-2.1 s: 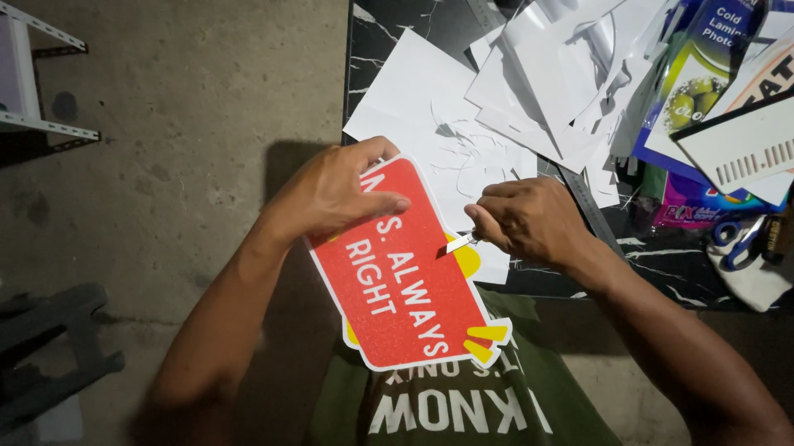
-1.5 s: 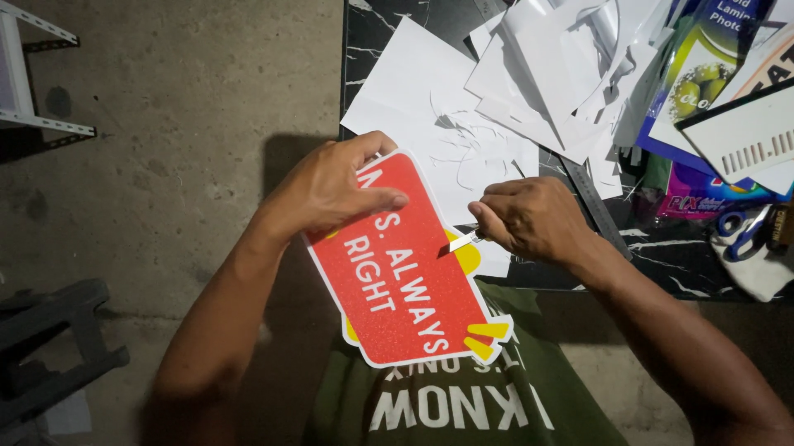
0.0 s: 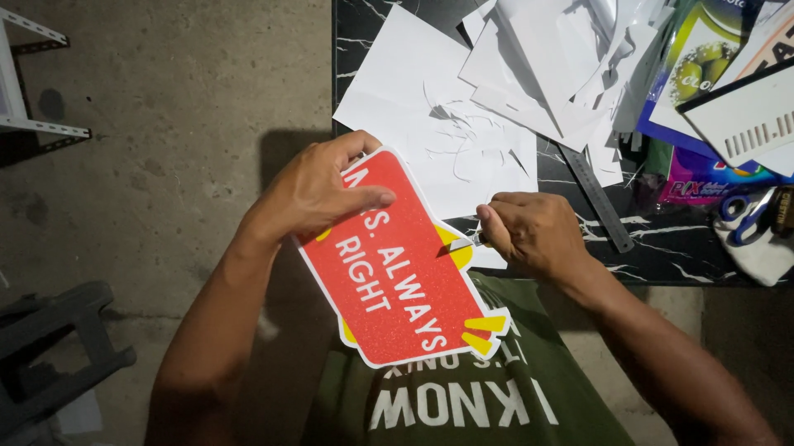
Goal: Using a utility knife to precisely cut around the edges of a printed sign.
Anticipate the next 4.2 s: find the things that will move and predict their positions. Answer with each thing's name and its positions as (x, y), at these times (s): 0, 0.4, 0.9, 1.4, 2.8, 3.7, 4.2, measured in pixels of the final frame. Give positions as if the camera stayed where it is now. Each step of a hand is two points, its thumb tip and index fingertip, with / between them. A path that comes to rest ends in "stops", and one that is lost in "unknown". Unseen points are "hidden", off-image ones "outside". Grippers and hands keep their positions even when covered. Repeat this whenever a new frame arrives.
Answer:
black and yellow utility knife: (479, 238) (480, 242) (479, 247) (478, 248) (477, 250) (472, 254) (472, 256)
right hand: (480, 209)/(488, 225) (485, 211)/(493, 238) (488, 217)/(493, 247) (489, 231)/(491, 244) (481, 253)/(472, 238) (475, 259)/(465, 248) (474, 264)/(466, 252)

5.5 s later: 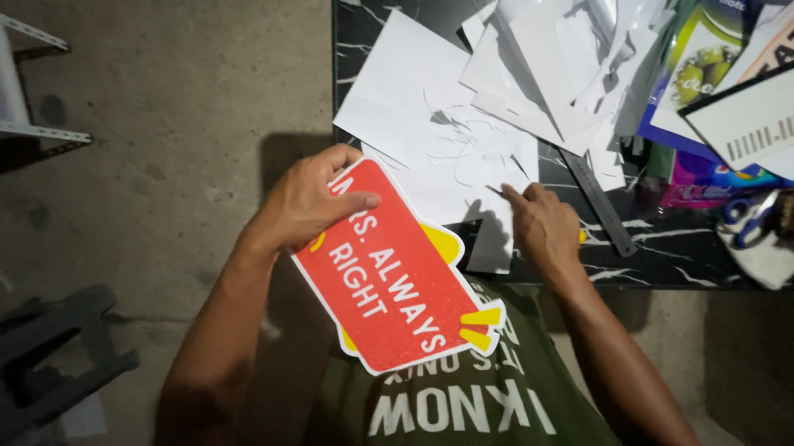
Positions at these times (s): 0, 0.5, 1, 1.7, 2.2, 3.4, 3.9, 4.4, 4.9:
red "Mrs. Always Right" sign: (383, 265) (401, 241) (406, 250) (404, 252) (404, 254) (405, 259) (406, 258) (404, 253) (440, 226)
black and yellow utility knife: (533, 211) (515, 196) (503, 223) (496, 225) (493, 232) (490, 248) (496, 224) (542, 208) (581, 214)
left hand: (377, 200)/(366, 175) (379, 167)/(367, 152) (387, 179)/(377, 161) (387, 180)/(378, 164) (389, 182)/(380, 167) (394, 188)/(386, 171) (392, 186)/(382, 167) (383, 180)/(370, 164) (356, 196)/(359, 181)
right hand: (517, 208)/(506, 191) (519, 203)/(508, 180) (506, 234)/(492, 212) (497, 237)/(486, 211) (498, 245)/(484, 222) (499, 254)/(489, 243) (513, 233)/(502, 224) (528, 215)/(519, 190) (545, 215)/(544, 209)

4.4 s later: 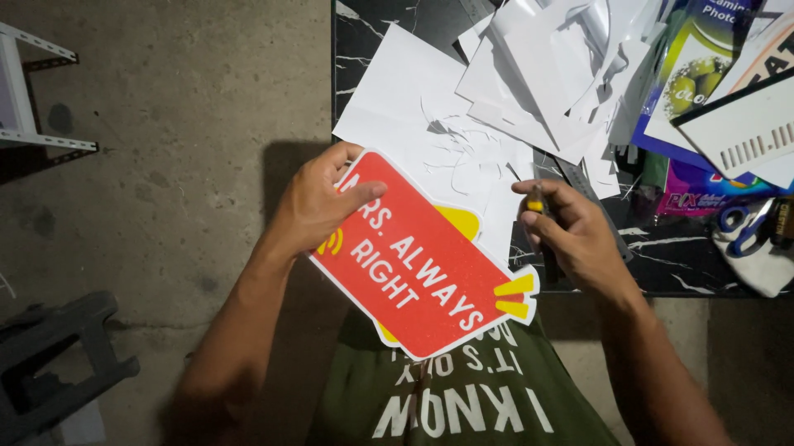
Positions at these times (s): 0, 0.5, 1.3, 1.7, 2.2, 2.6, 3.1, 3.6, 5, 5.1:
red "Mrs. Always Right" sign: (403, 255) (438, 230) (456, 217) (466, 233) (472, 237) (474, 237) (479, 238) (475, 237) stops
black and yellow utility knife: (537, 211) (576, 217) (600, 148) (527, 192) (537, 192) (531, 198) (540, 192) (537, 195) (517, 211) (515, 212)
left hand: (382, 184)/(370, 169) (357, 200)/(359, 186) (417, 236)/(434, 182) (433, 251)/(448, 190) (444, 258)/(458, 193) (446, 259)/(459, 193) (447, 260)/(462, 189) (442, 263)/(457, 191) (442, 256)/(454, 190) (443, 256)/(454, 190)
right hand: (524, 218)/(515, 194) (541, 218)/(540, 213) (575, 171)/(600, 109) (520, 221)/(533, 170) (530, 218)/(538, 169) (527, 224)/(533, 173) (534, 224)/(543, 167) (533, 228)/(538, 173) (515, 245)/(518, 190) (512, 246)/(516, 191)

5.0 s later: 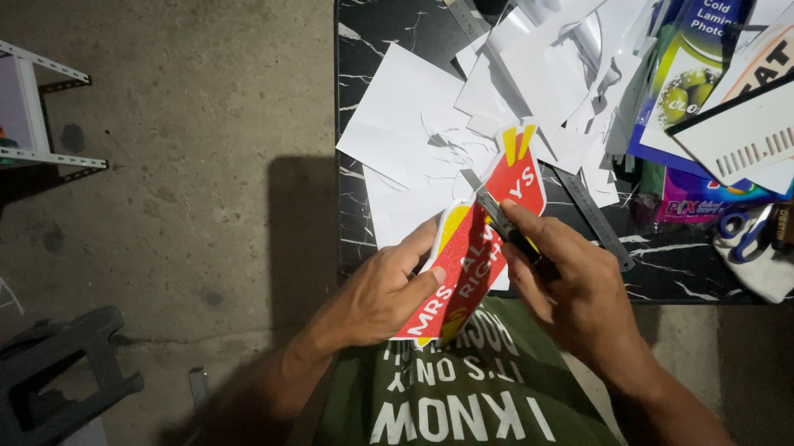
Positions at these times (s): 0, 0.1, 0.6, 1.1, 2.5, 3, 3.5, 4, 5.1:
red "Mrs. Always Right" sign: (469, 245) (469, 245) (469, 242) (466, 244) (400, 271) (393, 195) (402, 224) (412, 262) (412, 265)
black and yellow utility knife: (509, 225) (507, 227) (502, 235) (529, 204) (544, 213) (555, 210) (524, 247) (506, 287) (504, 306)
left hand: (438, 270)/(449, 206) (439, 270)/(449, 206) (437, 269)/(448, 202) (435, 265)/(448, 204) (371, 233)/(389, 224) (355, 215)/(391, 188) (355, 237)/(360, 208) (377, 271)/(377, 244) (378, 275)/(379, 249)
right hand: (507, 259)/(509, 206) (505, 260)/(507, 207) (502, 266)/(502, 211) (532, 241)/(533, 190) (526, 219)/(513, 204) (522, 216)/(526, 213) (538, 253)/(522, 237) (506, 300)/(503, 279) (507, 316)/(495, 293)

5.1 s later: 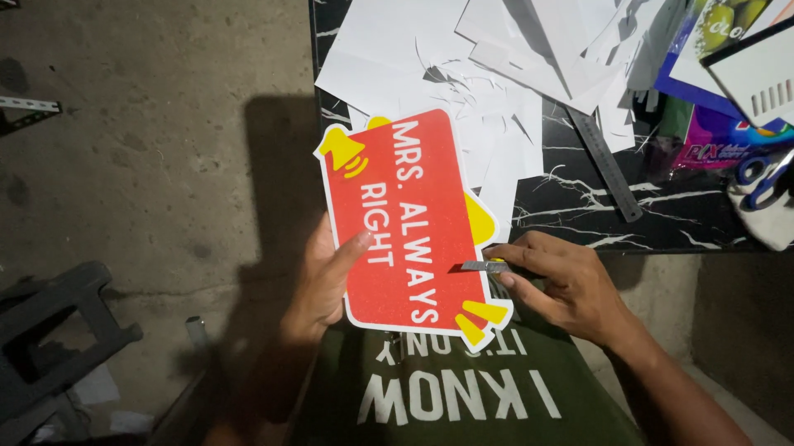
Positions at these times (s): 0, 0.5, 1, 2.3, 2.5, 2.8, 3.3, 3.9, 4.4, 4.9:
red "Mrs. Always Right" sign: (404, 223) (407, 226) (406, 227) (410, 228) (412, 229) (393, 214) (373, 180) (367, 197) (360, 197) (354, 264)
black and yellow utility knife: (504, 266) (504, 273) (504, 280) (509, 299) (511, 298) (527, 236) (524, 228) (551, 178) (533, 195) (526, 205)
left hand: (367, 235)/(368, 205) (370, 238)/(370, 206) (370, 239)/(369, 206) (372, 240)/(373, 206) (372, 240)/(374, 208) (358, 230)/(354, 191) (349, 222)/(336, 185) (358, 252)/(346, 210) (357, 256)/(349, 216) (376, 217)/(392, 173)
right hand: (507, 277)/(494, 253) (508, 283)/(498, 259) (508, 288)/(496, 265) (515, 305)/(497, 282) (515, 305)/(495, 285) (525, 266)/(512, 245) (487, 248)/(483, 234) (525, 173)/(515, 184) (504, 208)/(496, 188) (490, 216)/(483, 200)

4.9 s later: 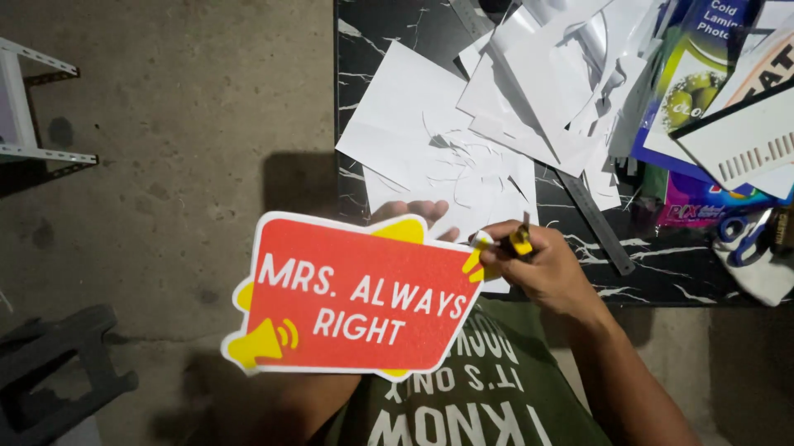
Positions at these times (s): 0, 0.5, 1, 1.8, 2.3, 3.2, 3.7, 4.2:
black and yellow utility knife: (519, 244) (512, 255) (513, 262) (513, 261) (513, 258) (511, 258) (507, 258) (508, 267)
left hand: (382, 253)/(397, 214) (358, 284)/(392, 228) (313, 288)/(396, 235) (367, 295)/(421, 225) unknown
right hand: (486, 253)/(479, 239) (508, 278)/(511, 233) (514, 288)/(512, 243) (517, 288)/(513, 241) (520, 284)/(512, 235) (522, 285)/(509, 236) (518, 288)/(506, 236) (516, 296)/(505, 246)

